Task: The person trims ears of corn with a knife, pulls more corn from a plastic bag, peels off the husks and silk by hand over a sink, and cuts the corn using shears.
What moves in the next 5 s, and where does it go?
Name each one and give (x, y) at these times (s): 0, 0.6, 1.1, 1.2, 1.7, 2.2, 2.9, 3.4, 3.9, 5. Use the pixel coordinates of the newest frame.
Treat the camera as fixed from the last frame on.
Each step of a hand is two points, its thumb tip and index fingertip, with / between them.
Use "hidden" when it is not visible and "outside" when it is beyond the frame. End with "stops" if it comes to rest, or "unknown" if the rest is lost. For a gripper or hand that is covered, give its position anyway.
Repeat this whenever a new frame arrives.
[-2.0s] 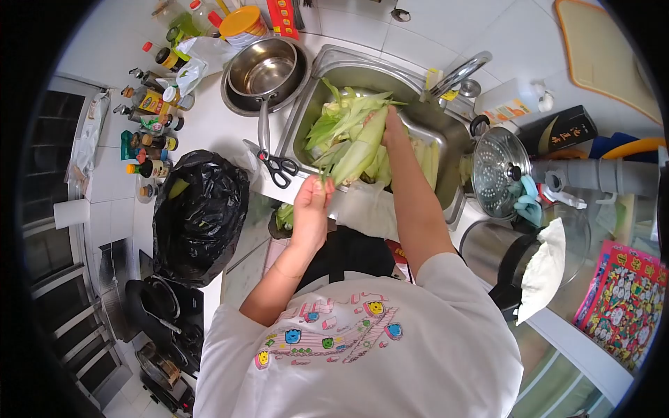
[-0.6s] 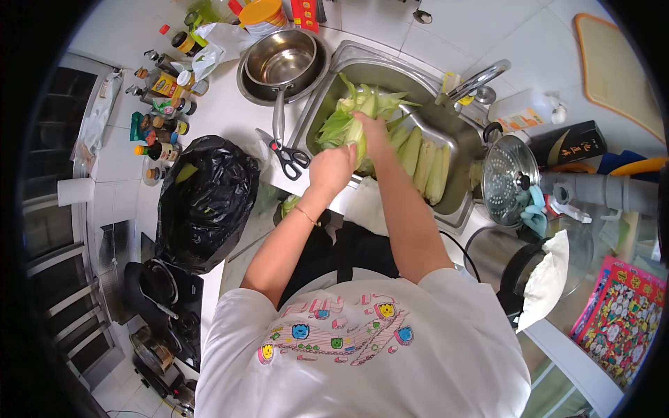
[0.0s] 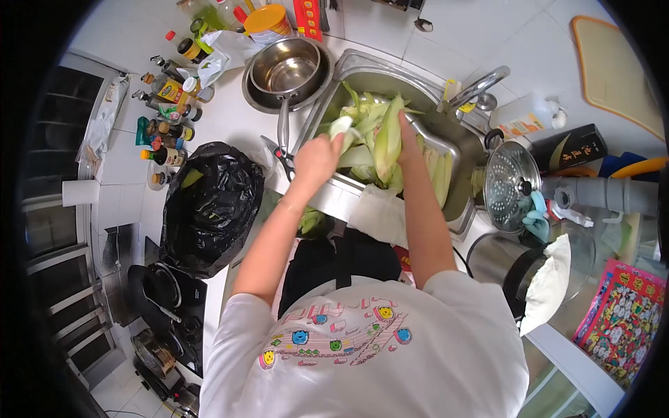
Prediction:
ear of corn: (388, 141) (384, 146) (376, 118) (374, 126) (377, 130) (379, 149) (418, 132) (391, 120) (402, 125) (424, 120)
left hand: (342, 135)/(326, 148) (373, 116)/(384, 129) (359, 117)/(356, 127) (358, 120)/(356, 132) (335, 117)/(351, 120) (332, 120)/(335, 116) (368, 106)/(350, 112) (388, 105)/(397, 103) (332, 85)/(347, 96) (399, 136)/(395, 117)
right hand: (403, 110)/(383, 118) (397, 129)/(378, 127) (365, 110)/(377, 103) (365, 107)/(374, 105) (374, 114)/(392, 105) (366, 153)/(380, 139) (408, 142)/(428, 119) (380, 135)/(388, 99) (388, 127)/(397, 109) (411, 114)/(428, 102)

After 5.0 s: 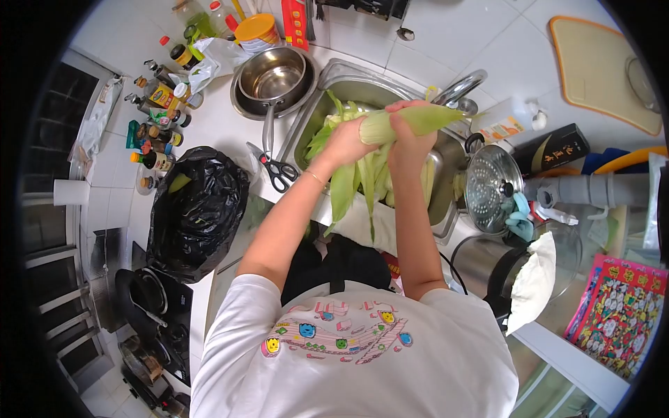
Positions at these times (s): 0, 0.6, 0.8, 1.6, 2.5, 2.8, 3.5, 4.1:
ear of corn: (402, 123) (388, 103) (390, 103) (360, 131) (370, 161) (366, 154) (352, 157) (348, 163)
corn stalk end with attached husks: (350, 176) (340, 193) (331, 167) hidden hidden hidden hidden hidden
left hand: (379, 140)/(375, 122) (353, 162)/(347, 157) (339, 137)/(324, 131) (348, 159)/(343, 138) (274, 82)/(276, 94) (351, 116)/(332, 101) (339, 110)/(351, 113) (327, 114)/(337, 119)
right hand: (389, 117)/(405, 105) (394, 71)/(393, 75) (399, 69)/(395, 76) (370, 92)/(358, 102) (378, 131)/(355, 144) (364, 140)/(359, 138) (357, 139)/(344, 136) (354, 142)/(342, 141)

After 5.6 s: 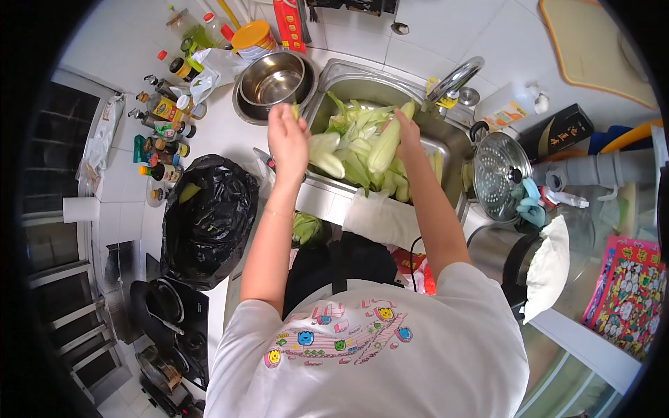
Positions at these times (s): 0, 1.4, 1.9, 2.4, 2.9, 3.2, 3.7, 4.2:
ear of corn: (389, 141) (393, 131) (367, 157) (285, 169) (277, 173) (294, 141) (312, 148) (329, 157)
black-handled kitchen shears: (269, 161) (269, 161) (269, 161) (269, 161) (302, 189) (351, 161) (356, 164) (365, 175)
left hand: (287, 104)/(297, 110) (296, 128)/(304, 152) (365, 140)/(358, 122) (297, 179)/(290, 160) (287, 186)/(283, 164) (302, 166)/(287, 144) (303, 168)/(297, 144) (318, 174)/(316, 156)
right hand: (399, 109)/(396, 114) (418, 120)/(401, 119) (394, 125)/(373, 130) (275, 171)/(271, 168) (329, 188)/(333, 187) (361, 196)/(379, 165) (357, 191)/(375, 174) (370, 198)/(381, 192)

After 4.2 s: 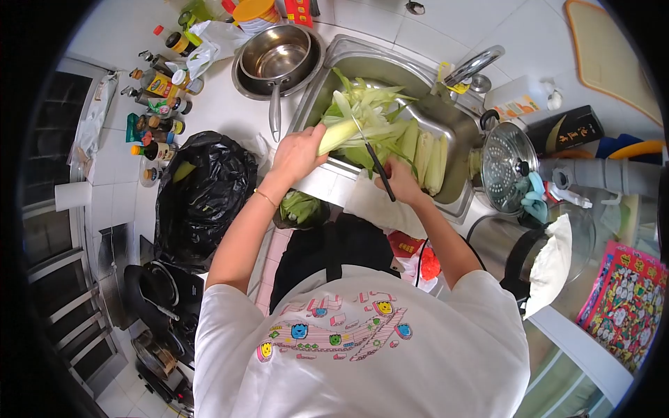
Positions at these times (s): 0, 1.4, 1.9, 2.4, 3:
ear of corn: (334, 136) (317, 145) (288, 152) (340, 137) (438, 156)
black-handled kitchen shears: (373, 157) (332, 179) (267, 126) stops
left hand: (322, 153)/(321, 134) (326, 164)/(325, 130) (278, 140)/(301, 132) (327, 124)/(339, 118) (355, 167)/(357, 166)
right hand: (375, 181)/(387, 175) (328, 170)/(339, 161) (278, 148)/(285, 142) (345, 157)/(340, 153) (425, 169)/(441, 170)

